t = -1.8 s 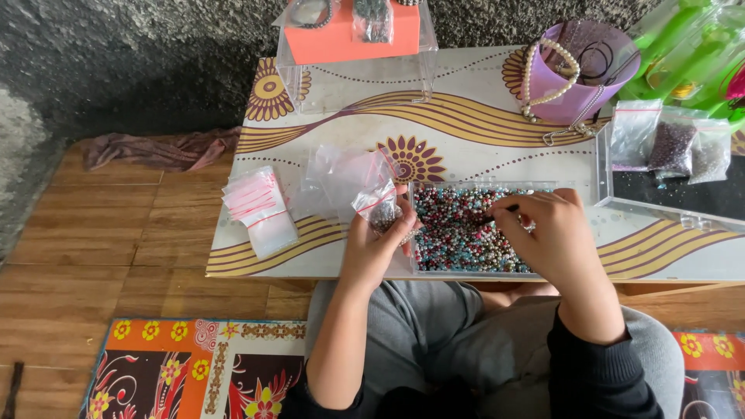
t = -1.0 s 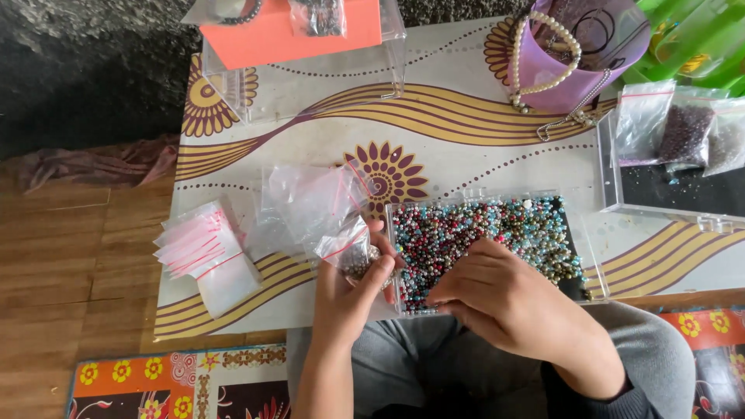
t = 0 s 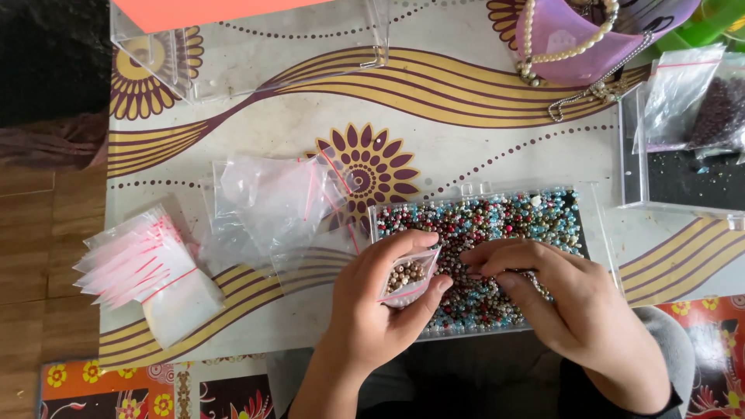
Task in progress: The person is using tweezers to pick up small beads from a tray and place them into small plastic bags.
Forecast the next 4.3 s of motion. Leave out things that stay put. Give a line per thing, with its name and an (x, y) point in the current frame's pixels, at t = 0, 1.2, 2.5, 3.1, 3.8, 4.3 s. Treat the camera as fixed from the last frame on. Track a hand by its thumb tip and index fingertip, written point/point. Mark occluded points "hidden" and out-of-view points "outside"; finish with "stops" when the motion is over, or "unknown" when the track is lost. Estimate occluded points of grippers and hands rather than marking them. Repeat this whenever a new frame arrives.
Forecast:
black metal tweezers: (489, 270) (480, 311) (509, 315) (521, 275) (524, 286) (528, 298)
small zip bag of gold beads: (407, 277) (410, 282) (438, 304) (430, 299) stops
left hand: (445, 282)/(426, 238) (444, 288)/(427, 239) (451, 312)/(457, 271) (447, 305)/(448, 271) stops
right hand: (505, 285)/(490, 270) (470, 332)/(462, 313) (510, 331)/(549, 329) (516, 291)/(526, 280) (505, 267)/(505, 260) (516, 319)/(555, 312)

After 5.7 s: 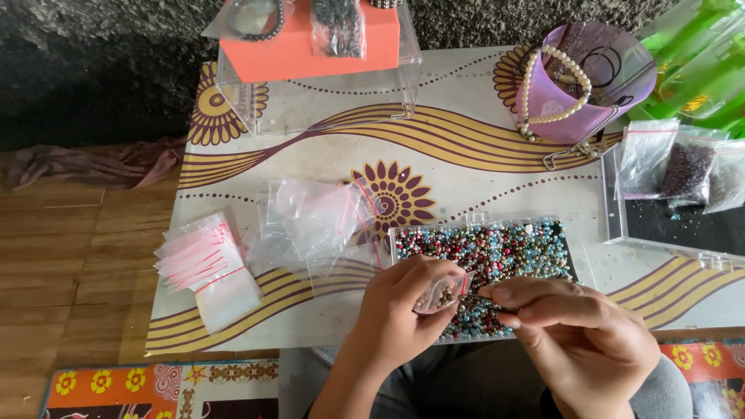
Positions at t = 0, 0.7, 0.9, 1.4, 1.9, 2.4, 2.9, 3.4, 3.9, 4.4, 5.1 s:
black metal tweezers: (498, 305) (511, 288) (504, 283) (565, 262) (556, 253) (605, 257) (537, 281) (567, 255) (584, 278) (545, 256) (543, 260)
small zip bag of gold beads: (441, 294) (441, 297) (441, 297) (428, 290) (403, 290) (411, 295) stops
left hand: (454, 304)/(460, 273) (454, 306)/(459, 274) (456, 305)/(458, 275) (453, 289)/(444, 266) (433, 278)/(424, 260) (439, 284)/(434, 265) (437, 283)/(431, 262) (441, 286)/(435, 263) (443, 288)/(437, 264) (443, 286)/(436, 265) (436, 291)/(430, 272)
right hand: (508, 322)/(531, 327) (502, 303)/(528, 286) (500, 296)/(521, 279) (556, 280)/(573, 264) (535, 266)/(544, 249) (589, 268)/(593, 257) (523, 294)/(516, 278) (546, 261)/(547, 248) (566, 289)/(560, 275) (529, 264)/(525, 249) (528, 268)/(522, 255)

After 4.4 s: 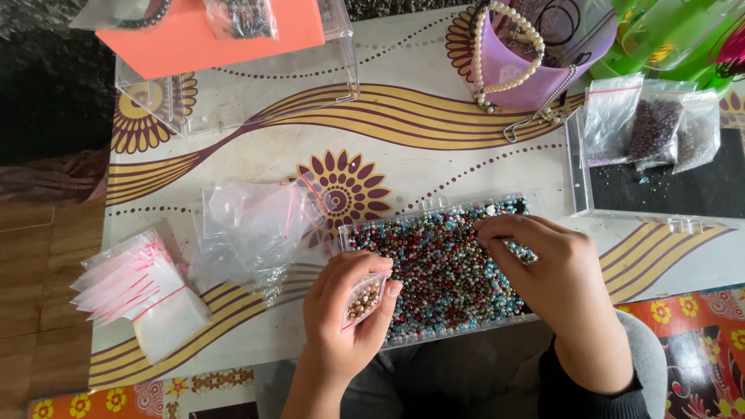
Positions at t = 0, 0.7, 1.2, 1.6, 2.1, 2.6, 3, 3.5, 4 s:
black metal tweezers: (508, 239) (506, 243) outside hidden hidden hidden hidden hidden hidden
small zip bag of gold beads: (364, 301) (361, 318) hidden hidden hidden hidden hidden hidden hidden
left hand: (398, 285)/(385, 265) (391, 290)/(381, 272) (441, 411)/(439, 391) outside outside outside outside outside outside
right hand: (492, 249)/(486, 233) (490, 253)/(483, 240) outside outside outside outside outside outside outside

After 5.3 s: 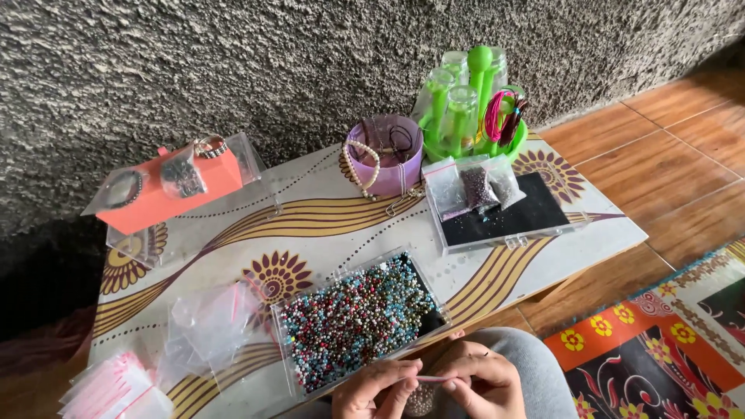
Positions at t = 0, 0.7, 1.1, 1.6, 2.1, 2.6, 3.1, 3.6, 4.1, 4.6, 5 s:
small zip bag of gold beads: (423, 395) (469, 248) (447, 197) (447, 197) (430, 237) stops
small clear zip bag with red seal: hidden hidden hidden hidden hidden (269, 336) (327, 361) (303, 364) outside outside (367, 366)
left hand: (416, 384)/(414, 373) (445, 239)/(450, 232) (430, 207)/(428, 188) (440, 247)/(423, 201) (279, 348)/(270, 316) (287, 347)/(267, 321) (322, 376)/(312, 341) (331, 410)/(327, 404) outside outside outside
right hand: (443, 387)/(439, 385) (477, 226)/(477, 229) (456, 182)/(453, 191) (469, 193)/(466, 185) (457, 230)/(456, 223) (441, 254)/(467, 278) (352, 359)/(341, 347) (349, 382)/(351, 374) outside outside (387, 414)/(392, 401)

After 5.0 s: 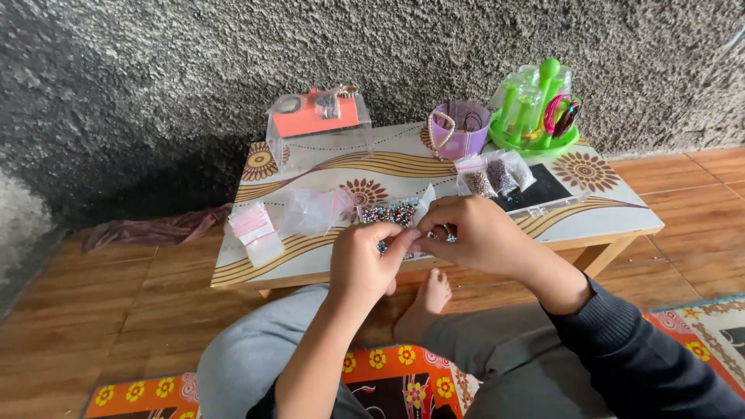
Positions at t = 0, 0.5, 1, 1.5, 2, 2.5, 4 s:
black metal tweezers: hidden hidden hidden hidden hidden (425, 205) (410, 238)
small clear zip bag with red seal: (423, 209) (400, 243) (392, 221) (399, 225) (384, 231) (365, 220) (358, 223)
left hand: (411, 235)/(412, 251) (389, 237)/(382, 248) (386, 223)/(372, 238) (406, 241)/(400, 205) (394, 240)/(388, 220) (376, 226)/(374, 221) (363, 223)/(371, 218)
right hand: (425, 247)/(429, 243) (416, 244)/(430, 241) (400, 229)/(415, 236) (408, 223)/(418, 238) (401, 228)/(400, 229) (412, 214)/(403, 194) (414, 246)/(404, 241)

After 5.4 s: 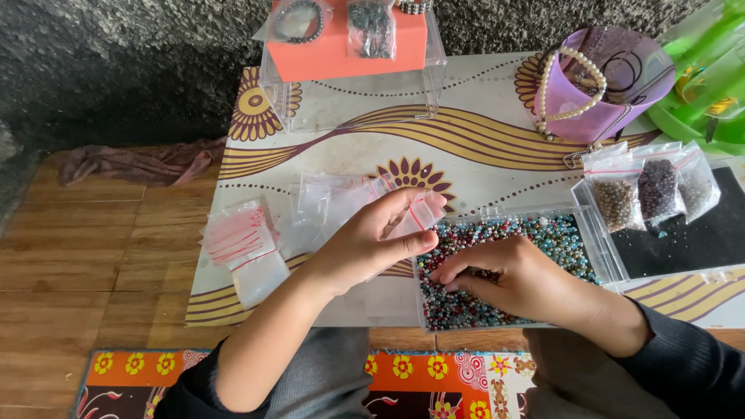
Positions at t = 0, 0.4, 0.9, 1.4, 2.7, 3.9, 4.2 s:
black metal tweezers: (470, 272) (502, 253) (482, 233) (481, 247) hidden (511, 188) (467, 218)
small clear zip bag with red seal: (417, 219) (426, 261) (404, 205) (420, 210) (400, 192) (425, 210) (412, 199)
left hand: (438, 242)/(439, 197) (440, 304)/(464, 242) (426, 216)/(429, 162) (444, 229)/(447, 173) (399, 201)/(428, 150) (434, 226)/(455, 183) (421, 206)/(439, 164)
right hand: (453, 282)/(446, 281) (515, 265)/(517, 258) (476, 240)/(478, 233) (467, 249)/(466, 253) (456, 227)/(448, 216) (510, 205)/(503, 184) (471, 226)/(463, 216)

